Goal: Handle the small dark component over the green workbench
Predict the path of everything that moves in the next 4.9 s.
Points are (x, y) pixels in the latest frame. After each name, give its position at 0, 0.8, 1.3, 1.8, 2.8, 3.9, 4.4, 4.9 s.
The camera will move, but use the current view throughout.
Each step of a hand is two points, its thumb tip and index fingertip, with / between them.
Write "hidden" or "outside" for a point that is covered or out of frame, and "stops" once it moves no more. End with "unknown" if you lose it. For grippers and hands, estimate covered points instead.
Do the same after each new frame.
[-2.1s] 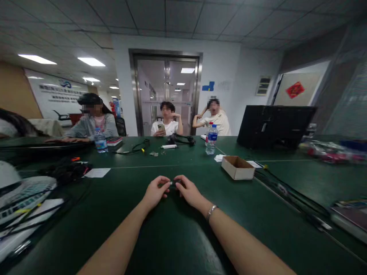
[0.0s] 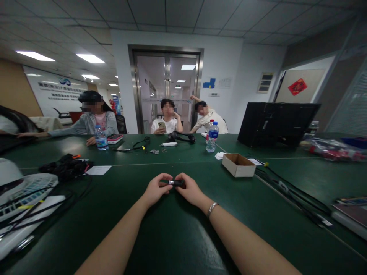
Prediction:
left hand: (176, 187)/(172, 179) (172, 177)/(170, 181) (172, 179)/(172, 186) (172, 182)/(174, 183) (172, 180)/(172, 185) (172, 184)/(172, 181) (173, 182)/(170, 175) (171, 179)/(170, 180)

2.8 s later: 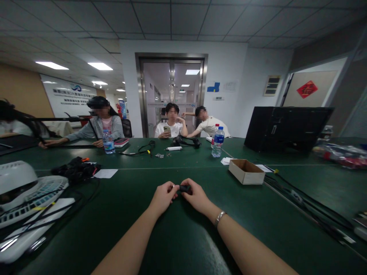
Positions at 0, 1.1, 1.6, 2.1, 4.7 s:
left hand: (178, 186)/(178, 191) (178, 190)/(178, 187) (179, 188)/(176, 181) (176, 185)/(176, 185) unknown

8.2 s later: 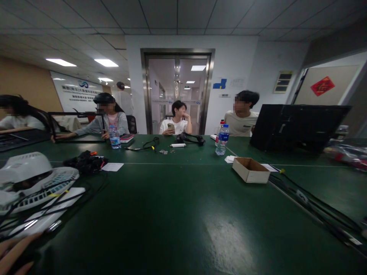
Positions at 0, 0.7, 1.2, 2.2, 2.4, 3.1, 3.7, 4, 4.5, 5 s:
black USB drive with metal swivel: (54, 226) (54, 226) (101, 209) (180, 181) (182, 182) (184, 184) stops

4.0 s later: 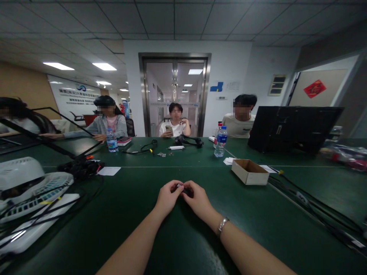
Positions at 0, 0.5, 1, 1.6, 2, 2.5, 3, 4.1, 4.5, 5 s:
left hand: (183, 186)/(184, 184) (182, 185)/(183, 183) (183, 187)/(184, 183) (182, 186)/(183, 182) (182, 183)/(177, 178) (184, 184)/(179, 181) stops
right hand: (184, 192)/(182, 188) (184, 192)/(182, 188) (183, 194)/(183, 187) (184, 190)/(181, 185) (185, 189)/(184, 181) (187, 181)/(185, 180) (188, 180)/(186, 180) (185, 185)/(185, 180) stops

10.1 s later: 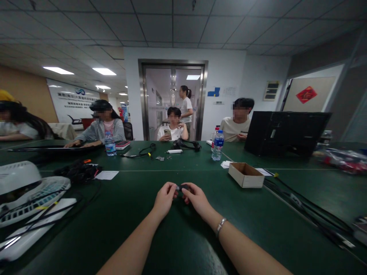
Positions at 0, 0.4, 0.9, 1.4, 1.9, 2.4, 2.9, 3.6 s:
left hand: (176, 184)/(177, 188) (176, 186)/(177, 187) (176, 187)/(176, 185) (177, 187)/(174, 182) (178, 187)/(178, 185) (178, 185)/(177, 186) (179, 186)/(176, 183) (177, 184)/(173, 181)
right hand: (181, 189)/(181, 186) (182, 189)/(181, 185) (181, 189)/(181, 186) (182, 188)/(181, 185) (182, 188)/(181, 185) (182, 188)/(181, 186) (182, 188)/(181, 186) (177, 192)/(176, 195)

